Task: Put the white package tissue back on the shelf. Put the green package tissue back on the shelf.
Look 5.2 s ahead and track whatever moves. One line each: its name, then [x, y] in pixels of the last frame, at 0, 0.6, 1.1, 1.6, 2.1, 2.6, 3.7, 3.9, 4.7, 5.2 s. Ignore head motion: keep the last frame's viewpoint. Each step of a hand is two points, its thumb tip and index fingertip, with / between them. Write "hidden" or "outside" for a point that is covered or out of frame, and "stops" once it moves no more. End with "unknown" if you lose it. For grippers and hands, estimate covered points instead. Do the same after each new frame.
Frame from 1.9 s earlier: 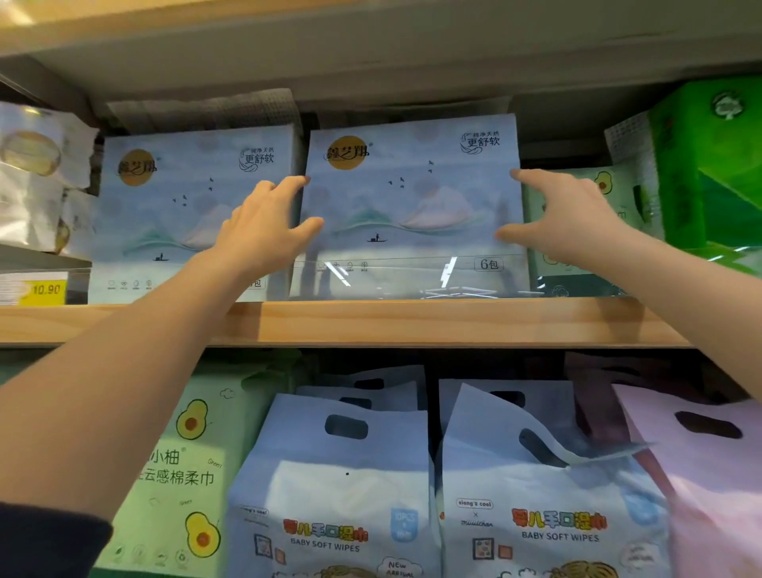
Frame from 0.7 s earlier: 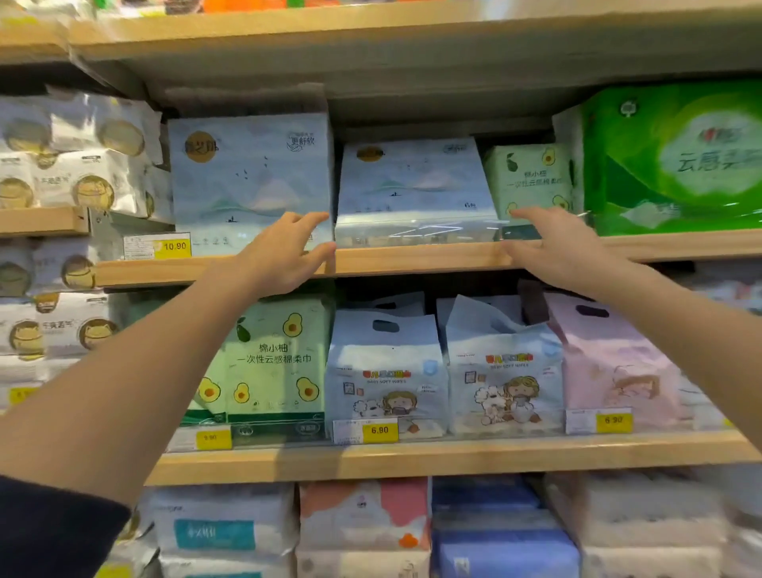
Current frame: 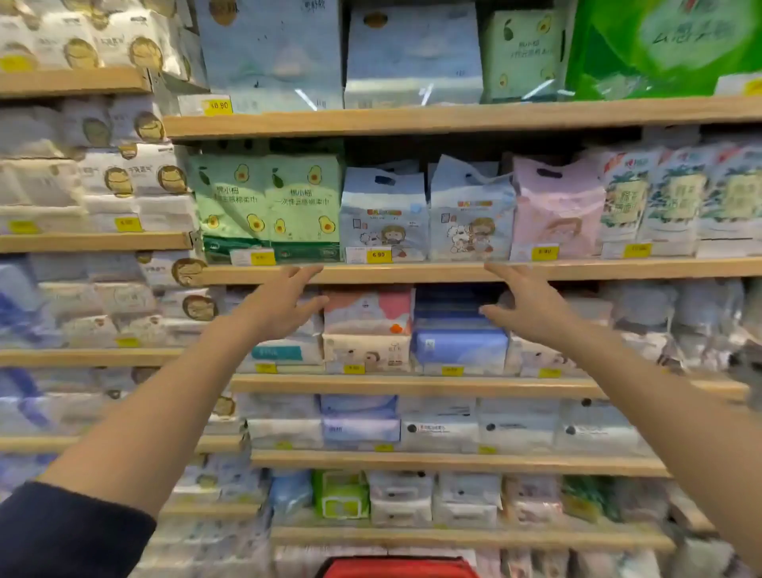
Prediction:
light green avocado tissue pack: hidden outside outside outside outside outside outside outside [458, 401] [591, 205]
left hand: [327, 296]/[323, 261] outside/[322, 533] outside outside outside outside outside outside/[370, 563] [426, 428]/[426, 350] [563, 253]/[533, 158]
right hand: [480, 308]/[486, 261] outside/[490, 546] outside outside outside outside outside outside [484, 409]/[508, 367] [631, 227]/[633, 158]

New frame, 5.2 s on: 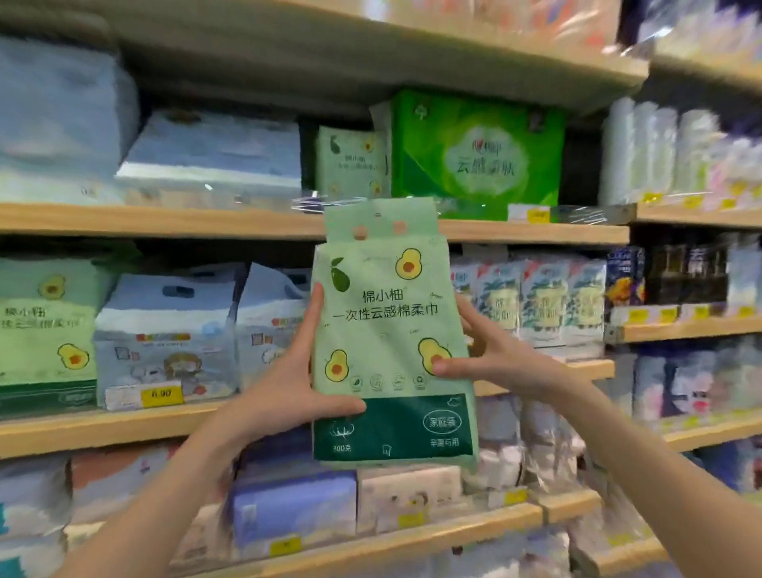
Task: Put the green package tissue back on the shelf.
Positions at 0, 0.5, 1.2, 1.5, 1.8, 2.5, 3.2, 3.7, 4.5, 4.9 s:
light green avocado tissue pack: [391, 340] [432, 120] [374, 77] [373, 104] [367, 144] [361, 163] [360, 163] [359, 159] [390, 166] hidden
left hand: [364, 404]/[321, 280] [395, 187]/[362, 57] [355, 137]/[321, 27] [350, 158]/[328, 61] [345, 188]/[328, 97] [341, 195]/[322, 118] [333, 189]/[318, 114] [331, 183]/[318, 113] [153, 429]/[143, 353] unknown
right hand: [435, 368]/[434, 282] [456, 168]/[456, 90] [392, 123]/[415, 42] [390, 144]/[413, 73] [385, 173]/[394, 111] [377, 191]/[381, 132] [378, 184]/[382, 135] [383, 173]/[405, 130] [348, 379]/[345, 327] outside

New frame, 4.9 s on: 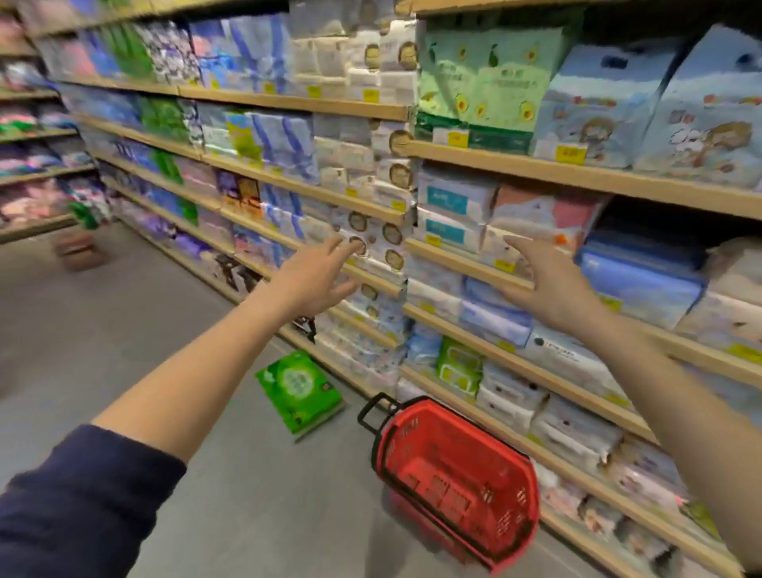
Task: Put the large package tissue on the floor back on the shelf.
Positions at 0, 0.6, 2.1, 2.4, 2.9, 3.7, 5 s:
large bright green tissue pack: [299, 391] [299, 391] [299, 391] [299, 391] [299, 391] [294, 389] [287, 308]
left hand: [362, 279]/[361, 239] [101, 413]/[104, 371] [149, 288]/[162, 279] [189, 310]/[206, 306] [241, 336]/[254, 330] [273, 377]/[289, 360] [263, 296]/[284, 274]
right hand: [494, 287]/[503, 240] [245, 377]/[257, 338] [202, 323]/[223, 315] [224, 328]/[247, 328] [275, 353]/[293, 351] [293, 400]/[320, 400] [283, 328]/[311, 307]

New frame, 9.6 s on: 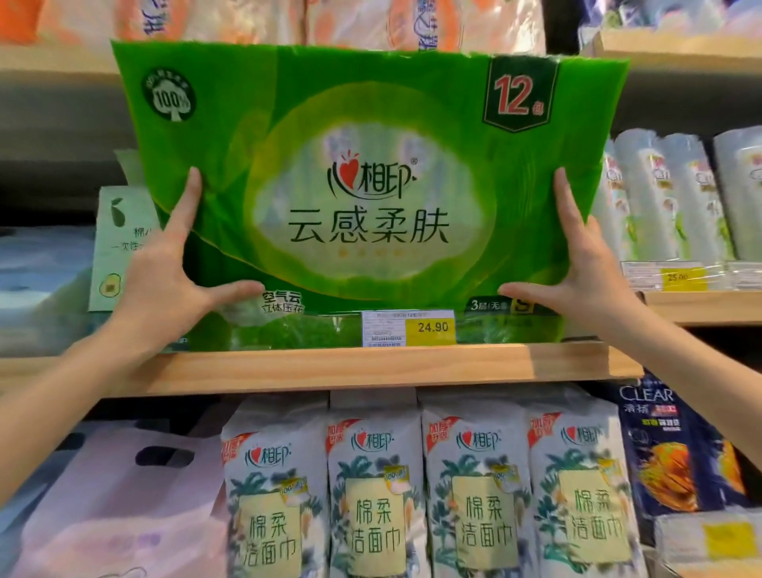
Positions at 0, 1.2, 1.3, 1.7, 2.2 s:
large bright green tissue pack: [373, 205] [366, 210] [367, 210] [376, 214] [377, 236]
left hand: [265, 287]/[196, 162] [326, 205]/[298, 104] [326, 202]/[300, 103] [320, 201]/[301, 109] [319, 231]/[306, 163]
right hand: [500, 288]/[562, 164] [414, 253]/[466, 108] [413, 257]/[463, 106] [414, 256]/[452, 115] [417, 256]/[453, 163]

